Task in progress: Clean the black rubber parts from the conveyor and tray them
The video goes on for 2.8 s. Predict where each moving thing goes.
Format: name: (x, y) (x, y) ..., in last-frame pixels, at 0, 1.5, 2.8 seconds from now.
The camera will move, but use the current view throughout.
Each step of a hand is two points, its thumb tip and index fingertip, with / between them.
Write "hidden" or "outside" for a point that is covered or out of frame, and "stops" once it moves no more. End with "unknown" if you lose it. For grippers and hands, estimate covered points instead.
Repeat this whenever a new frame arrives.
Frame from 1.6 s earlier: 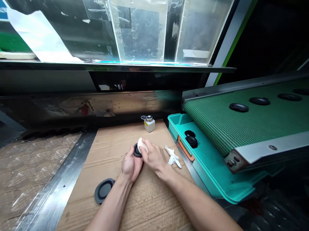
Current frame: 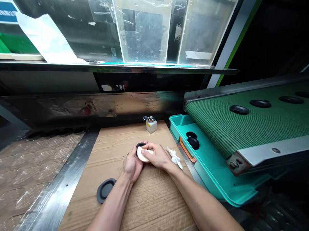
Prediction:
white half-round wiping pad: (143, 155) (153, 149) (150, 152)
black oval rubber part: (141, 148) (142, 149) (104, 196)
left hand: (137, 146)/(143, 142) (145, 152)/(134, 139) (104, 191)/(105, 181)
right hand: (144, 153)/(143, 150) (151, 148)/(150, 145) (150, 150)/(150, 148)

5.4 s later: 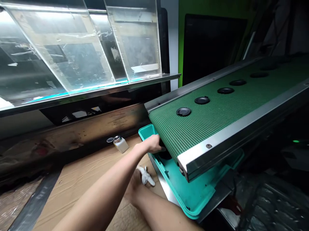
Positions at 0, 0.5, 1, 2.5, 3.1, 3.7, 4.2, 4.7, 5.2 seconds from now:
white half-round wiping pad: hidden (119, 164) (103, 180) (113, 172) (117, 172) (116, 174) (112, 178) (115, 186) (115, 186)
crumpled white cloth: (146, 176) (146, 176) (146, 176) (146, 176) (146, 176) (146, 176) (146, 176) (136, 185) (122, 192)
black oval rubber part: hidden (97, 188) (103, 189) (105, 184) (87, 189) (91, 188) (98, 188) (96, 191) (112, 190)

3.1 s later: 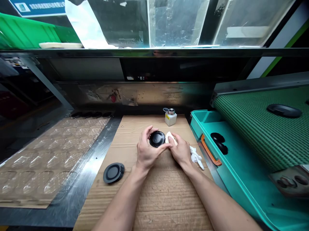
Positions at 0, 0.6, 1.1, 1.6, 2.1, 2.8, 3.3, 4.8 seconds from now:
white half-round wiping pad: (170, 137) (170, 138) (168, 140) (169, 147) stops
crumpled white cloth: (196, 157) (196, 157) (196, 157) (188, 156) (178, 155) (182, 166) (183, 161) (187, 161)
black oval rubber part: (157, 139) (158, 139) (153, 141) (153, 143) (164, 148) (169, 154) (167, 152) (161, 147)
left hand: (162, 137)/(152, 127) (157, 134)/(156, 129) (151, 137)/(157, 137) (151, 136)/(159, 138) (163, 141)/(172, 147) (166, 141)/(173, 153) (164, 140)/(172, 150) (160, 136)/(168, 146)
right hand: (171, 138)/(171, 134) (171, 137)/(171, 133) (169, 137)/(168, 137) (181, 142)/(180, 144) (170, 143)/(169, 146) (171, 148)/(172, 151) (173, 146)/(172, 148) (184, 142)/(183, 145)

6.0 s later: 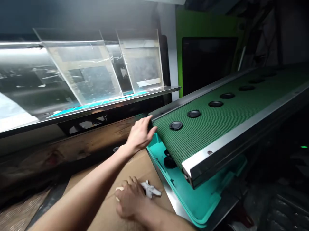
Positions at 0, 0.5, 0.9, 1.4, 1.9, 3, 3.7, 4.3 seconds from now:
white half-round wiping pad: (119, 192) (113, 192) (107, 192) (102, 190) (105, 189) (100, 194) (104, 195) (115, 183)
black oval rubber part: (176, 125) (149, 137) (105, 199) (106, 198) (107, 198) (106, 195) (110, 199) (108, 192)
left hand: (154, 129)/(151, 118) (151, 137)/(151, 129) (107, 186)/(108, 182) (107, 187)/(115, 180) (99, 191)/(110, 183) (104, 188)/(111, 183) (107, 186)/(114, 178) (101, 187)/(107, 182)
right hand: (117, 208)/(119, 198) (120, 200)/(120, 192) (107, 197)/(107, 183) (107, 200)/(105, 189) (107, 205)/(108, 192) (109, 198)/(107, 188) (111, 192)/(116, 180) (122, 183)/(126, 175)

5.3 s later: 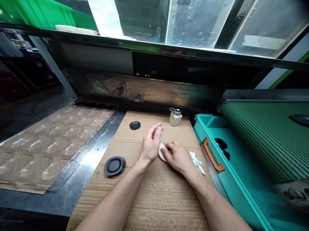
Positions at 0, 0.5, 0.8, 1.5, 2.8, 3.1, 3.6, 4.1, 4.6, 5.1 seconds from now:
white half-round wiping pad: (162, 152) (168, 157) (168, 157) (168, 157) (163, 154) (165, 153) (169, 148) (178, 142) (189, 134) (165, 136)
crumpled white cloth: (197, 162) (182, 143) (180, 146) (176, 150) (191, 157) stops
black oval rubber part: (157, 138) (156, 138) (161, 142) (164, 144) (134, 121) (135, 126) stops
black oval rubber part: (300, 119) (300, 119) (300, 119) (300, 119) (300, 119) (300, 119) (300, 119) outside (157, 134) (156, 139)
left hand: (159, 128)/(160, 124) (153, 133)/(164, 136) (158, 135)/(170, 142) (164, 130)/(172, 143) (135, 113)/(132, 122) (136, 119)/(131, 123) unknown
right hand: (163, 149)/(165, 150) (181, 144)/(181, 147) (177, 138)/(177, 143) (174, 144)/(172, 147) (158, 161)/(158, 151) (158, 161)/(159, 153) (153, 156)/(158, 149) (161, 145)/(161, 146) (174, 137)/(178, 127) (161, 142)/(159, 134)

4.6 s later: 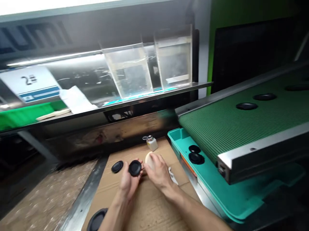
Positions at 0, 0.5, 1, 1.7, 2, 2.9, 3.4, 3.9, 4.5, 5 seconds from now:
white half-round wiping pad: (149, 159) (138, 168) (137, 175) (147, 173) (146, 175) (144, 172) (147, 167) (146, 164) (143, 169) (145, 174)
black oval rubber part: (135, 168) (137, 174) (142, 169) (134, 168) (134, 169) (140, 173) (144, 172) (143, 170) (141, 176) (142, 171)
left hand: (128, 163)/(137, 160) (136, 167)/(141, 160) (137, 167)/(141, 162) (126, 166)/(136, 162) (128, 167)/(137, 162) (135, 168)/(140, 165) (139, 169)/(143, 164) (138, 168)/(143, 162) (141, 168)/(146, 163) (137, 168)/(143, 162)
right hand: (145, 166)/(147, 155) (138, 175)/(136, 167) (140, 176)/(137, 169) (147, 179)/(148, 174) (146, 182)/(146, 177) (144, 179)/(142, 170) (145, 170)/(147, 165) (145, 170)/(147, 164) (144, 169)/(148, 161) (146, 172)/(148, 166)

